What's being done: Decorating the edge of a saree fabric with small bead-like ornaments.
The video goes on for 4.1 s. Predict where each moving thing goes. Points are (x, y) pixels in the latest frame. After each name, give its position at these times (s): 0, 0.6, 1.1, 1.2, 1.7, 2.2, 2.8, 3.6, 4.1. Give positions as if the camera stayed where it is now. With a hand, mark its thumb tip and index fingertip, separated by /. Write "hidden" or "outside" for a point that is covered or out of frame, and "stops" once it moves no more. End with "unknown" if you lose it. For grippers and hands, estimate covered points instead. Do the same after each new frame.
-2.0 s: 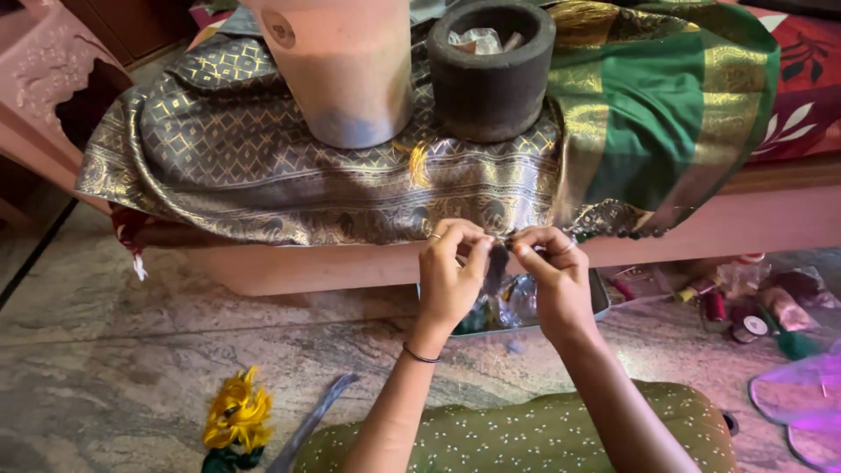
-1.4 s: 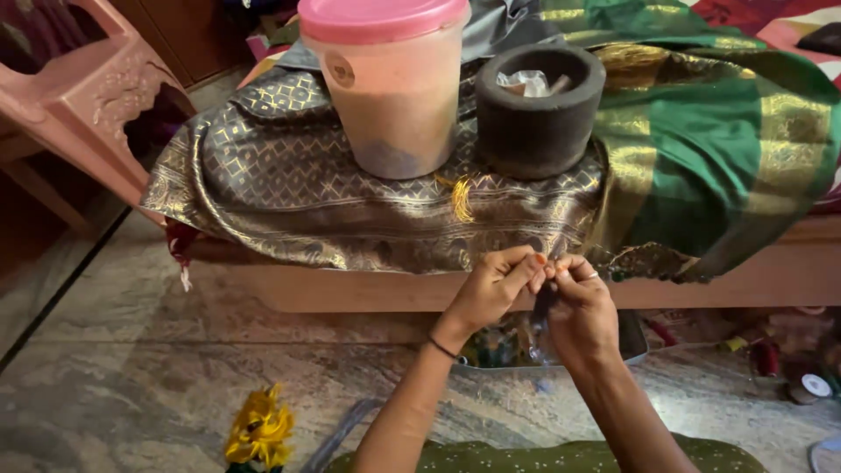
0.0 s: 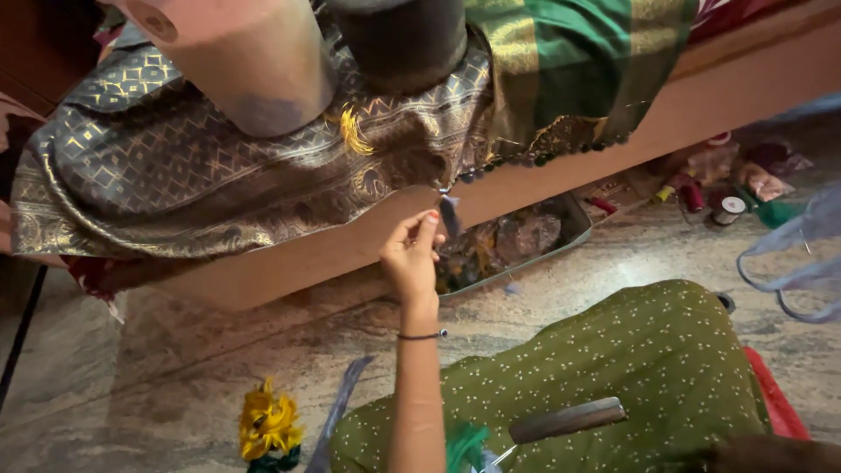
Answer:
grey, green and gold saree: (381, 125) (381, 125) (381, 125) (381, 125) (364, 136) (365, 133) (370, 134) stops
large black-handled scissors: hidden (570, 272) (552, 260) (551, 259) (582, 271) (603, 232) (595, 253) (606, 238) (584, 218)
left hand: (430, 216)/(432, 213) (423, 214)/(426, 212) (426, 213)/(428, 215) (427, 213)/(429, 214) (431, 196)/(434, 195) (440, 193)/(461, 205) (442, 202)/(449, 212) (447, 207)/(461, 209) (441, 218)/(458, 217)

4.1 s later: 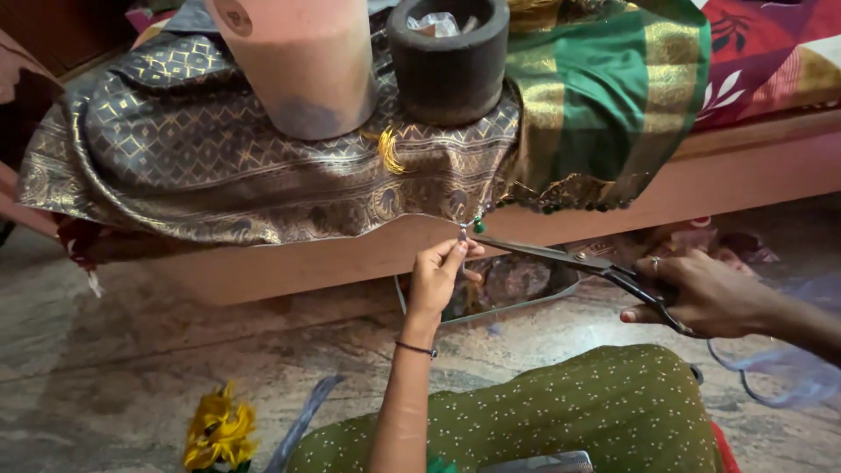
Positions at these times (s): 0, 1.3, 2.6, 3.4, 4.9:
large black-handled scissors: (598, 267) (566, 252) hidden hidden hidden
grey-blue thread bundle: (461, 256) (467, 252) (458, 289) hidden hidden
left hand: (461, 243)/(477, 245) (465, 244)/(478, 249) (452, 264)/(465, 262) (438, 296)/(436, 292) (468, 212)/(476, 221)
right hand: (625, 320)/(648, 297) (591, 301)/(635, 287) (620, 444)/(608, 427) (632, 423)/(626, 420) (661, 180)/(653, 178)

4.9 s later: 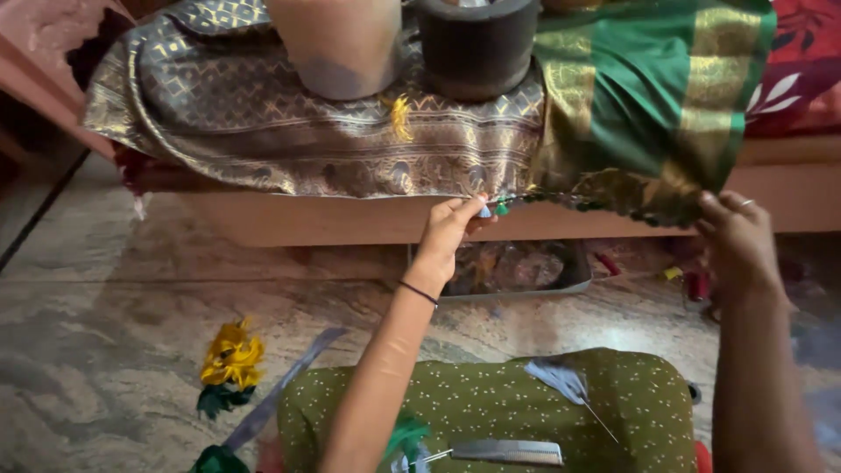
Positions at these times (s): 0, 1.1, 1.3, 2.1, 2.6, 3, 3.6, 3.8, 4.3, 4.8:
left hand: (481, 198)/(488, 209) (498, 204)/(500, 205) (497, 202)/(497, 204) (503, 210)/(505, 214) (502, 205)/(492, 207) (501, 198)/(496, 207) (491, 210)/(492, 212) (492, 211)/(493, 211) (492, 207)/(493, 205) (479, 205)/(489, 202)
right hand: (704, 193)/(696, 191) (760, 161)/(753, 167) (762, 160)/(753, 160) (757, 165)/(748, 167) (755, 161)/(747, 163) (757, 161)/(748, 163) (757, 164)/(748, 168) (762, 164)/(752, 166) (766, 159)/(754, 158) (770, 158)/(758, 159)

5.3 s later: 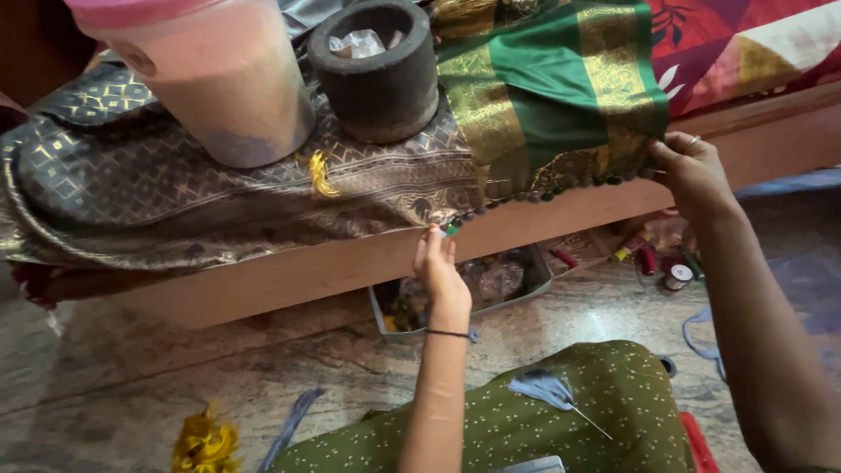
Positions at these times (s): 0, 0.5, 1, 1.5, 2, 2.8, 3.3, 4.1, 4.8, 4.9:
grey, green and gold saree: (355, 168) (367, 179) (363, 173) (378, 170) (378, 169) (373, 172) (380, 175) stops
light blue thread bundle with needle: (545, 389) (545, 389) (573, 390) (469, 304) (461, 290) (460, 277) (449, 278) stops
left hand: (431, 230)/(436, 228) (458, 235)/(460, 234) (423, 231)/(427, 231) (423, 239)/(424, 242) (421, 239)/(423, 241) (422, 241)/(423, 249) stops
right hand: (653, 141)/(645, 142) (604, 336)/(604, 334) (610, 426)/(613, 430) (458, 313)/(448, 301) (455, 287)/(450, 283) (444, 260)/(441, 260) (445, 263)/(445, 260) (442, 260)/(441, 258) stops

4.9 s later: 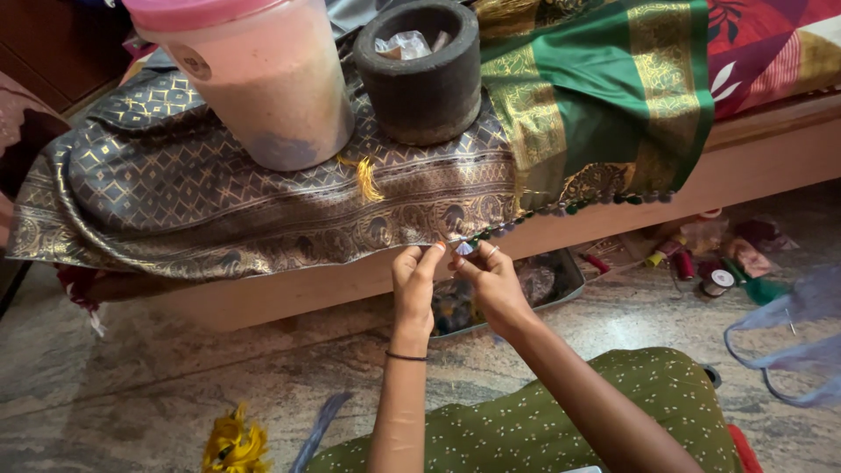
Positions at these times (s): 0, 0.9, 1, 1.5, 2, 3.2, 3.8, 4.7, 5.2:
light blue thread bundle with needle: (467, 286) (469, 286) (470, 287) (457, 267) (461, 274) (460, 254) (456, 227) (464, 216) (466, 259)
left hand: (438, 245)/(443, 254) (440, 244)/(447, 249) (442, 243)/(447, 249) (446, 240)/(446, 247) (452, 239)/(458, 241) (445, 234)/(453, 232) (445, 244)/(462, 232) (457, 244)/(445, 213) (461, 247)/(444, 257)
right hand: (455, 259)/(453, 254) (456, 262)/(454, 258) (456, 260)/(454, 254) (469, 253)/(473, 241) (468, 221)/(468, 218) (446, 211)/(443, 208) (465, 151)/(460, 153) (491, 151)/(486, 149) (472, 339)/(458, 328)

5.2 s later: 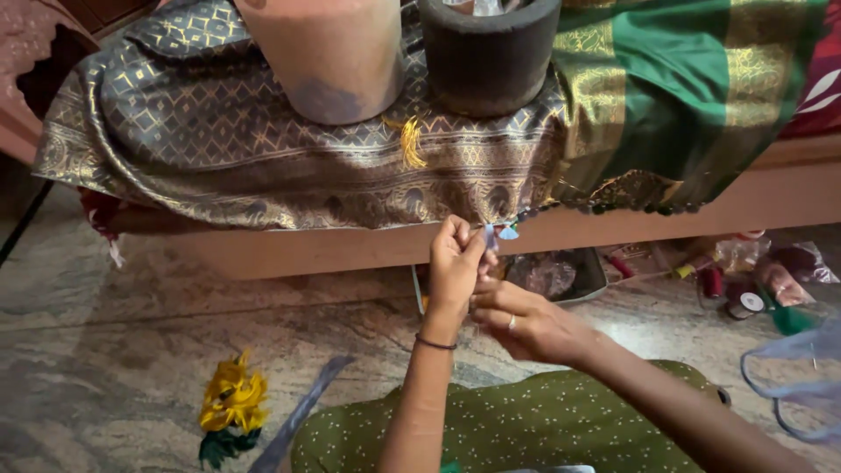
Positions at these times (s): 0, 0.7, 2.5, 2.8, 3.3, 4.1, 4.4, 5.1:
dark hair comb: (552, 469) hidden hidden (542, 330) (522, 248) (566, 276) (534, 270) (539, 437)
left hand: (485, 231)/(467, 238) (472, 231)/(461, 241) (485, 210)/(495, 218) (479, 216)/(490, 222) (480, 217)/(486, 221) (489, 224)/(494, 232) (490, 226)/(497, 232) (490, 250)/(497, 248)
right hand: (487, 329)/(473, 315) (472, 222)/(466, 235) unknown

